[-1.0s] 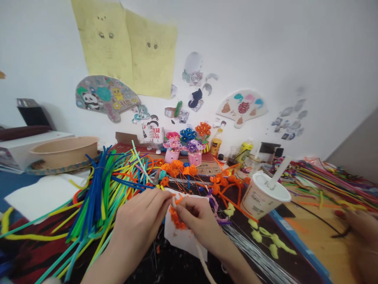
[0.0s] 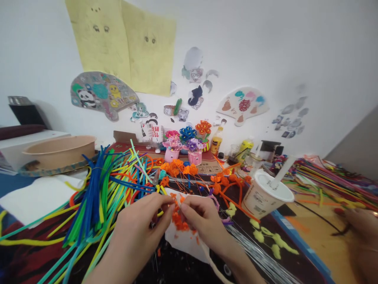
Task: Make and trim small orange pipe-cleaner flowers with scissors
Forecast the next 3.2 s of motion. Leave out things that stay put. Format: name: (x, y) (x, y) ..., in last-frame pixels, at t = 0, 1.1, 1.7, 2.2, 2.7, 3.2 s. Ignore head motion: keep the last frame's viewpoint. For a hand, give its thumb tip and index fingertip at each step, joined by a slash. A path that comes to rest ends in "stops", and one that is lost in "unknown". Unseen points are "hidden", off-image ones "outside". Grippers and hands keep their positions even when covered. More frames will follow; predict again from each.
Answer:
pale pink pipe cleaner: (207, 254) (227, 265) (214, 229) (208, 213) (202, 215) (191, 199)
left hand: (170, 205)/(173, 207) (148, 194)/(144, 199) (169, 197)/(165, 206) (168, 198)/(165, 213) (168, 197)/(163, 215) (162, 191)/(165, 207)
right hand: (180, 203)/(184, 224) (183, 203)/(186, 223) (183, 212)/(173, 207) (181, 211)/(178, 207) (183, 211)/(179, 222) (198, 192)/(193, 198)

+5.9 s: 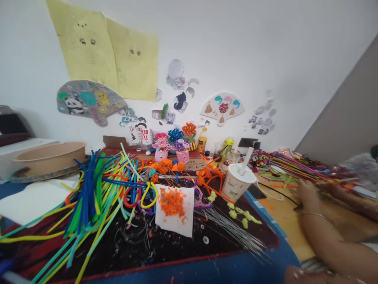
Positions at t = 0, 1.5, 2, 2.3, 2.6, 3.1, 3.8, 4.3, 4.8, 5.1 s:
pale pink pipe cleaner: hidden hidden hidden hidden (181, 173) (176, 185) (176, 185) (176, 186) (192, 167) (183, 174)

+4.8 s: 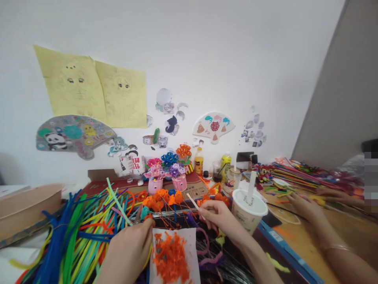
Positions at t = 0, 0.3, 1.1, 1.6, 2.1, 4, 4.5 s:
pale pink pipe cleaner: (194, 203) (183, 218) (188, 235) hidden hidden hidden hidden
left hand: (146, 229)/(150, 232) (170, 228)/(171, 224) (170, 228)/(170, 226) (174, 233)/(174, 236) (171, 254)/(174, 260) (126, 211)/(124, 215) (152, 226)/(149, 240)
right hand: (196, 208)/(201, 219) (191, 223)/(192, 226) (205, 246)/(208, 245) unknown

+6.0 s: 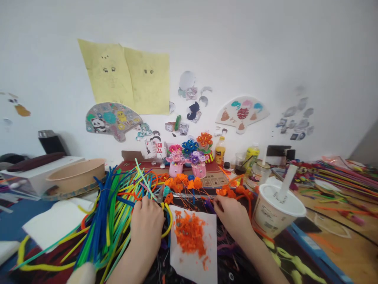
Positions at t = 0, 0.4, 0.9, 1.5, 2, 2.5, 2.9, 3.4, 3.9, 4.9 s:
yellow and red handled scissors: (165, 211) (161, 209) (153, 201) (149, 188) (156, 186) (153, 188) (164, 190) (167, 203) (161, 203) (163, 206)
left hand: (162, 218)/(156, 215) (155, 215)/(150, 216) (151, 208)/(146, 214) (152, 195)/(147, 201) (161, 190)/(158, 190) (166, 190)/(161, 190) (174, 191)/(169, 187) (173, 197)/(183, 192) (172, 191)/(180, 193) (175, 194)/(174, 197)
right hand: (218, 203)/(217, 209) (215, 206)/(214, 211) (218, 205)/(216, 211) (219, 202)/(217, 206) (226, 200)/(225, 206) (223, 203)/(221, 206) (221, 203)/(218, 206) (221, 203)/(219, 207) (173, 234)/(174, 232) (172, 238)/(171, 253)

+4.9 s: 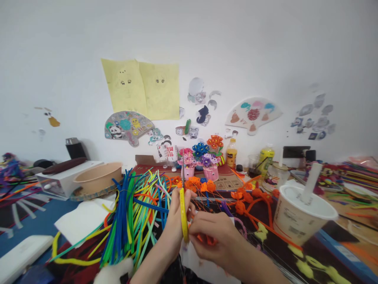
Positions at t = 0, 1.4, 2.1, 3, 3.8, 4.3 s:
yellow and red handled scissors: (184, 201) (160, 187) (155, 185) (161, 185) (176, 196) (173, 200)
orange pipe-cleaner flower with stem: (238, 195) (238, 195) (238, 195) (241, 193) (254, 182) (215, 191)
left hand: (192, 192)/(191, 196) (163, 181)/(167, 183) (161, 178)/(166, 181) (162, 180)/(169, 178) (184, 187)/(195, 195) (197, 194)/(194, 194)
right hand: (193, 234)/(192, 248) outside (188, 233)/(198, 250) (235, 203)/(238, 202) (254, 178)/(252, 168) (216, 197)/(218, 186)

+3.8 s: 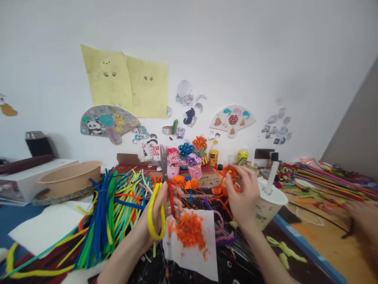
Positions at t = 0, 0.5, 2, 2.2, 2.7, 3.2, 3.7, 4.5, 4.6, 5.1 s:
yellow and red handled scissors: (162, 193) (159, 197) (153, 194) (152, 194) (151, 195) (156, 197) (159, 200) (155, 195) (156, 195) (176, 202)
orange pipe-cleaner flower with stem: (231, 177) (199, 187) (179, 209) (179, 208) (180, 209) (181, 210) (180, 213) (173, 220) (173, 221) (195, 192)
left hand: (170, 184)/(180, 191) (182, 190)/(179, 191) (176, 186)/(168, 192) (173, 186)/(169, 194) (175, 188)/(168, 198) unknown
right hand: (231, 175)/(230, 166) (199, 192)/(201, 183) (184, 203)/(176, 207) (184, 205)/(177, 207) (186, 210)/(181, 202) (184, 213)/(179, 194) (183, 220)/(180, 196) (177, 217)/(172, 213) (176, 225)/(170, 219) (190, 196)/(192, 189)

